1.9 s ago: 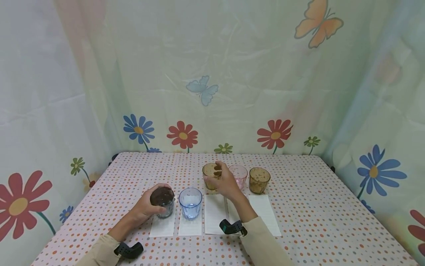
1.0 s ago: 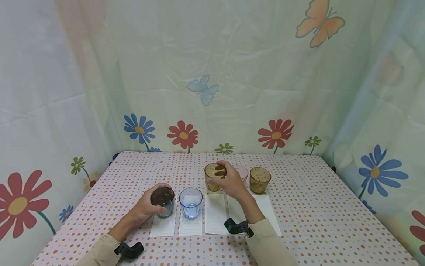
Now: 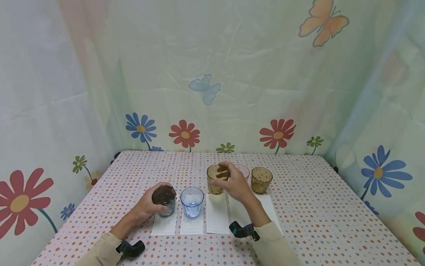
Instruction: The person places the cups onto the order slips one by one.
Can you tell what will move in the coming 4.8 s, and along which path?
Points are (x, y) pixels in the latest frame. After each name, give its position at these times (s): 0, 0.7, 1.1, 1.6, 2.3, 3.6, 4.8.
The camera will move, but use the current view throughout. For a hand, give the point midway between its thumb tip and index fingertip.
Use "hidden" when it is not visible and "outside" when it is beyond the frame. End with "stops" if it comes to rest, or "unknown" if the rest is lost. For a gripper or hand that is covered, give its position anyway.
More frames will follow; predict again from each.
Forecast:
yellow-amber glass cup: (216, 179) (221, 185) (220, 189) (218, 194) (218, 199) stops
right hand: (224, 173) (228, 178) (227, 183) (224, 189) (224, 195) (224, 199) (229, 175)

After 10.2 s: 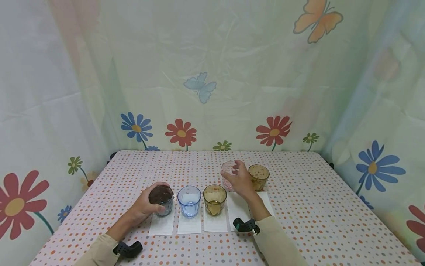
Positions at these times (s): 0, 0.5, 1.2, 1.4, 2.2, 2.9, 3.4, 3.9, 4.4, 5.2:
pink glass cup: (230, 174) (229, 173) (231, 171) (231, 171) (229, 171) (232, 172) (236, 178) (239, 182) (240, 191) (239, 196)
right hand: (238, 166) (237, 164) (238, 162) (238, 163) (235, 163) (237, 165) (241, 171) (244, 176) (244, 184) (244, 191)

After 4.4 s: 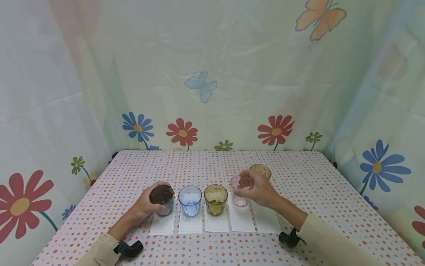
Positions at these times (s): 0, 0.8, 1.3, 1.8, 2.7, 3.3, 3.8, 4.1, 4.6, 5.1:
pink glass cup: (241, 191) (241, 196) (240, 199) stops
right hand: (246, 184) (245, 191) (244, 195) (245, 197) (243, 196) (242, 191) (246, 179) (248, 176) (254, 168) (259, 162)

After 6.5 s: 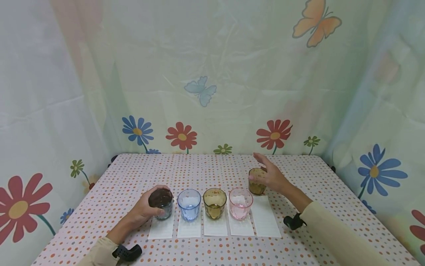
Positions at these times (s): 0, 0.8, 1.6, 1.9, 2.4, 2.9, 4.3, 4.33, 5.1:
brown-amber glass cup: (258, 181) (258, 181) (257, 181) (257, 180) (257, 180) (257, 180) (259, 181) (259, 181) (262, 189)
right hand: (260, 165) (260, 168) (260, 172) (259, 172) (260, 175) (260, 175) (263, 177) (264, 177) (266, 186)

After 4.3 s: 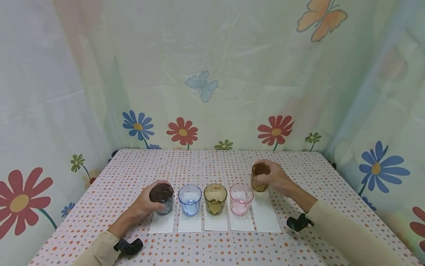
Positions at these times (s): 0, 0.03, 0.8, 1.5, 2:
brown-amber glass cup: (260, 177) (260, 177) (263, 186) (264, 192) (263, 197)
right hand: (264, 174) (264, 174) (266, 182) (266, 190) (265, 195)

